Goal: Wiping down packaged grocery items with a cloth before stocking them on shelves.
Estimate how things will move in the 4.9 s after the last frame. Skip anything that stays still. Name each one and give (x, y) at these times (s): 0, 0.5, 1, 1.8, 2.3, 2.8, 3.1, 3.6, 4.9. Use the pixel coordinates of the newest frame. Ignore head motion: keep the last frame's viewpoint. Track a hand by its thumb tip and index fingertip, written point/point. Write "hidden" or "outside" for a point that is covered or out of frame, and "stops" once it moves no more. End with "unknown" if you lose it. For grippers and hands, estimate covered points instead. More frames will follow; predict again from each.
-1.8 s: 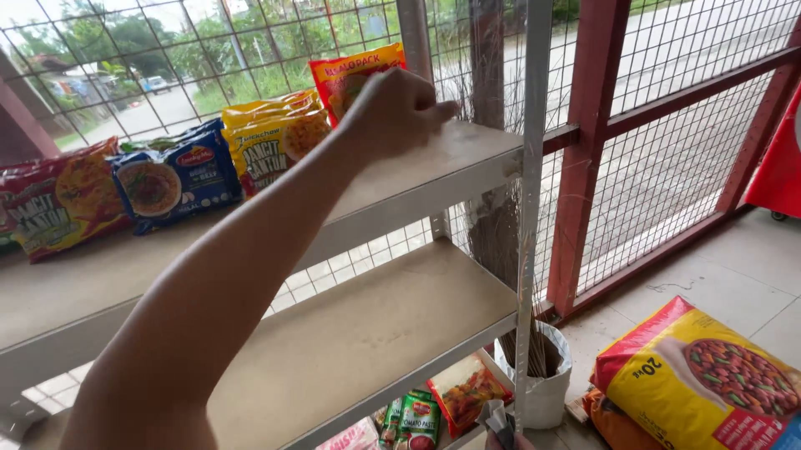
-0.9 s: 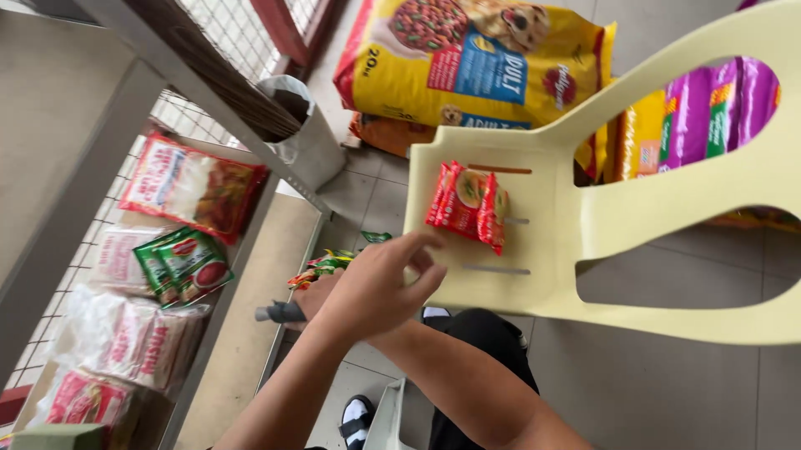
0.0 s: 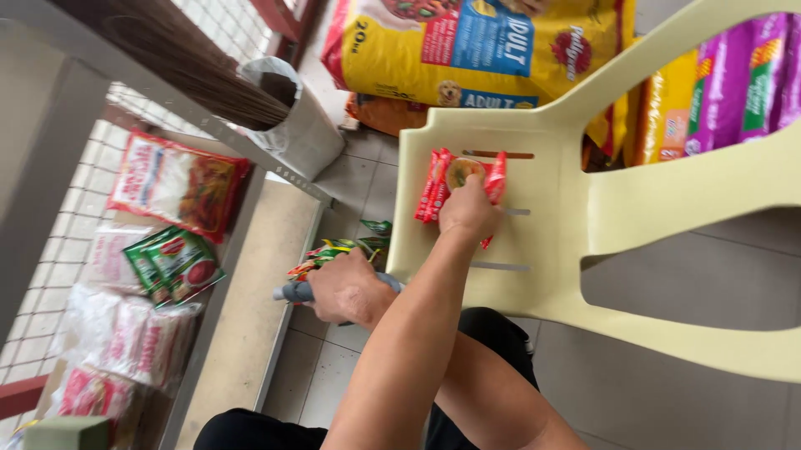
red chicken instant noodle packet: (494, 185) (344, 165) (249, 268) (258, 257) (249, 260) (253, 270) (223, 258) (256, 257) (237, 279)
grey wiping cloth: (298, 291) (342, 305) (308, 237) (275, 236) (267, 237) (259, 234) (151, 377) (138, 368) (139, 308)
left hand: (499, 209)/(479, 193) (250, 194)/(264, 171) (166, 307)/(184, 282) (164, 290)/(204, 273) (139, 301)/(176, 273) (181, 291)/(208, 264) (175, 304)/(187, 286) (204, 290)/(228, 263) (152, 292)/(188, 260)
right hand: (313, 308)/(326, 298) (299, 313)/(308, 297) (291, 204)/(290, 212) (246, 237)/(252, 219) (238, 237)/(238, 218) (245, 238)/(245, 231) (168, 404)/(112, 381) (156, 388)/(100, 347) (150, 338)/(114, 288)

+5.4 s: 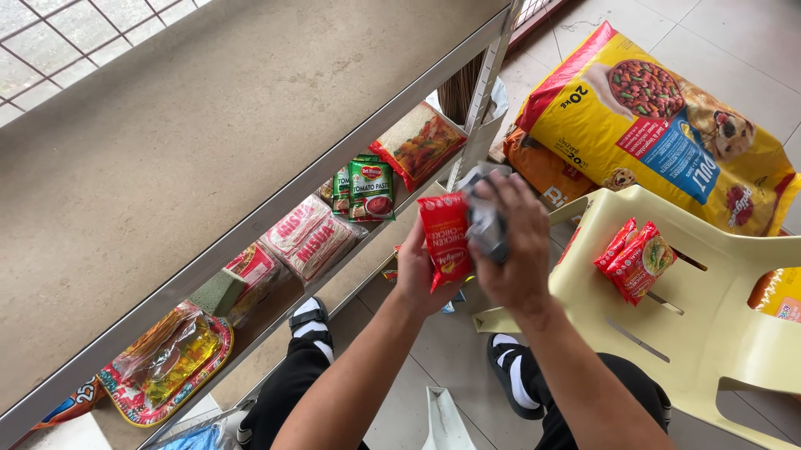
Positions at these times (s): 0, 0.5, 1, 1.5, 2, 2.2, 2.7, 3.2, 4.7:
red chicken instant noodle packet: (451, 236) (435, 241) (468, 213) (435, 216) (429, 219) (425, 210) (418, 216) (418, 222) (427, 231)
grey wiping cloth: (486, 215) (461, 232) (426, 275) (406, 298) (399, 307) (428, 257) (443, 242) (455, 242) (456, 239)
left hand: (418, 211)/(465, 205) (417, 215)/(457, 205) (418, 221)/(448, 210) (380, 211)/(429, 212) (374, 207)/(436, 206) (371, 205)/(436, 199) (364, 203)/(435, 190) (357, 205)/(434, 190) (387, 207)/(442, 198)
right hand: (465, 238)/(480, 189) (444, 258)/(463, 200) (417, 298)/(417, 247) (391, 326)/(389, 272) (395, 337)/(389, 282) (422, 288)/(430, 233) (437, 275)/(445, 222) (448, 274)/(454, 220) (444, 262)/(449, 212)

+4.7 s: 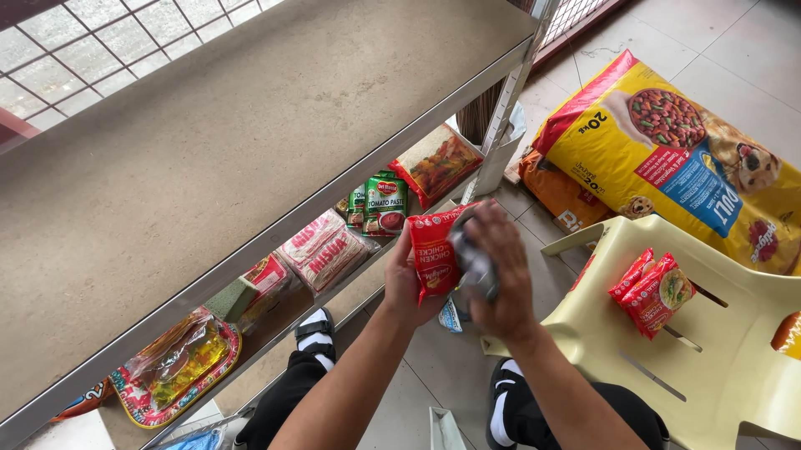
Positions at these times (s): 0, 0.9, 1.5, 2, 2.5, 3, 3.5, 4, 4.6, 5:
red chicken instant noodle packet: (443, 247) (471, 233) (447, 255) (453, 240) (454, 255) (447, 264) (454, 260) (436, 250) (431, 248) (457, 265)
grey wiping cloth: (473, 255) (448, 286) (476, 266) (473, 293) (447, 324) (489, 264) (524, 256) (510, 293) (505, 293) (536, 267)
left hand: (406, 222)/(460, 215) (428, 223)/(479, 228) (413, 216)/(475, 221) (407, 212)/(473, 223) (407, 225)/(469, 245) (404, 225)/(464, 230) (409, 225)/(462, 222) (380, 222)/(450, 214) (364, 225)/(442, 211) (398, 228)/(470, 227)
right hand: (461, 277)/(467, 229) (438, 317)/(436, 259) (472, 302)/(464, 246) (492, 335)/(467, 269) (447, 359)/(437, 301) (480, 277)/(482, 235) (526, 271)/(523, 222) (511, 289)/(503, 262) (502, 295)/(494, 259) (542, 277)/(532, 239)

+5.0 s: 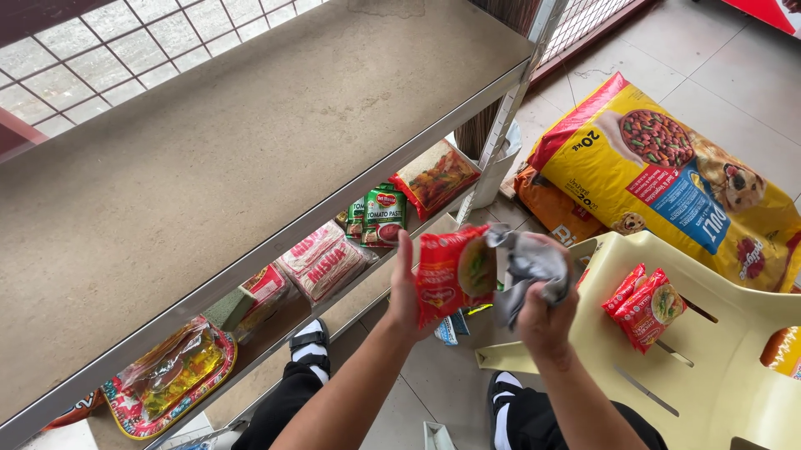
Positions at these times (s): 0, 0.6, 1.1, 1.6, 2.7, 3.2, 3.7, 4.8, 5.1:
red chicken instant noodle packet: (453, 271) (453, 289) (441, 262) (435, 258) (474, 282) (464, 271) (486, 268) (470, 242) (464, 263)
grey wiping cloth: (529, 274) (477, 288) (459, 301) (455, 307) (512, 254) (492, 274) (514, 309) (448, 293) (494, 267)
left hand: (396, 234)/(467, 235) (428, 245)/(486, 254) (385, 232)/(468, 235) (365, 240)/(446, 222) (438, 243)/(490, 238) (444, 247)/(468, 234) (476, 275)/(444, 240) (413, 235)/(472, 250) (412, 230)/(474, 241)
right hand: (535, 283)/(526, 247) (467, 300)/(470, 254) (445, 326)/(452, 272) (441, 338)/(450, 281) (505, 259)/(501, 235) (499, 262)/(471, 253) (541, 237)/(501, 239) (432, 322)/(434, 268) (486, 270)/(496, 223)

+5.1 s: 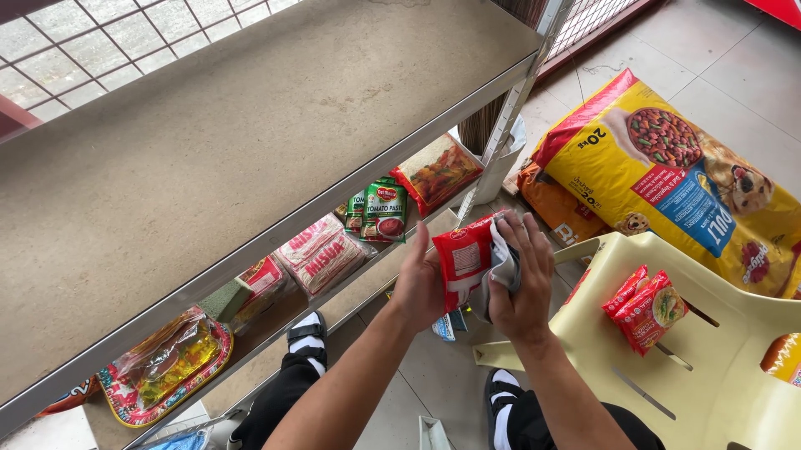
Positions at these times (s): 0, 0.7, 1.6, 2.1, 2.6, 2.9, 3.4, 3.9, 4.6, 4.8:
red chicken instant noodle packet: (468, 260) (457, 291) (453, 281) (456, 286) (459, 268) (464, 239) (453, 278) (463, 306) (481, 300) (492, 299)
grey wiping cloth: (501, 265) (476, 278) (486, 260) (495, 264) (505, 251) (467, 286) (487, 280) (494, 289) (521, 278) (540, 268)
left hand: (416, 225)/(479, 238) (452, 243)/(490, 248) (445, 247)/(476, 238) (449, 251)/(483, 245) (435, 239)/(484, 241) (426, 238)/(470, 241) (441, 246)/(478, 248) (468, 263)/(494, 266) (474, 262)/(503, 273) (487, 262)/(515, 256)
right hand: (492, 268)/(503, 220) (472, 298)/(478, 246) (477, 285)/(483, 232) (486, 288)/(491, 241) (489, 274)/(498, 226) (456, 312)/(465, 251) (478, 311)/(482, 243) (485, 303)/(485, 247) (507, 289)/(513, 243) (526, 269)/(536, 232)

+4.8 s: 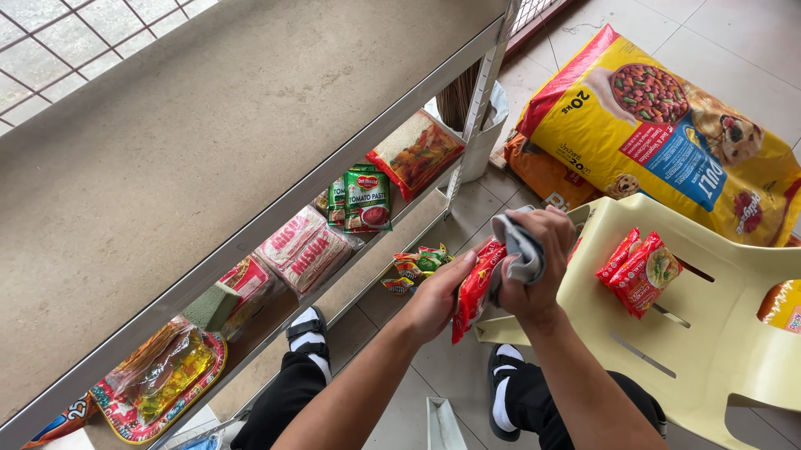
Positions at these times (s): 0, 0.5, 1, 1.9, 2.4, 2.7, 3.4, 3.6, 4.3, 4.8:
red chicken instant noodle packet: (477, 286) (492, 245) (436, 251) (435, 223) (415, 237) (429, 226) (433, 249) (417, 238) (439, 235) (478, 249)
grey wiping cloth: (518, 252) (464, 308) (485, 250) (437, 279) (461, 282) (434, 280) (487, 251) (485, 264) (455, 295) (517, 255)
left hand: (467, 248)/(497, 239) (461, 257)/(489, 263) (405, 224)/(453, 218) (393, 215)/(450, 225) (366, 211)/(437, 208) (383, 216)/(450, 220) (385, 213)/(453, 210) (363, 211)/(430, 201) (416, 232)/(419, 183) (481, 266)/(442, 213)
right hand: (502, 256)/(511, 214) (469, 347)/(453, 280) (475, 250)/(488, 205) (426, 308)/(417, 271) (469, 309)/(452, 268) (432, 309)/(418, 264) (497, 261)/(478, 215) (492, 267)/(478, 235) (475, 265)/(443, 238) (529, 215)/(480, 209)

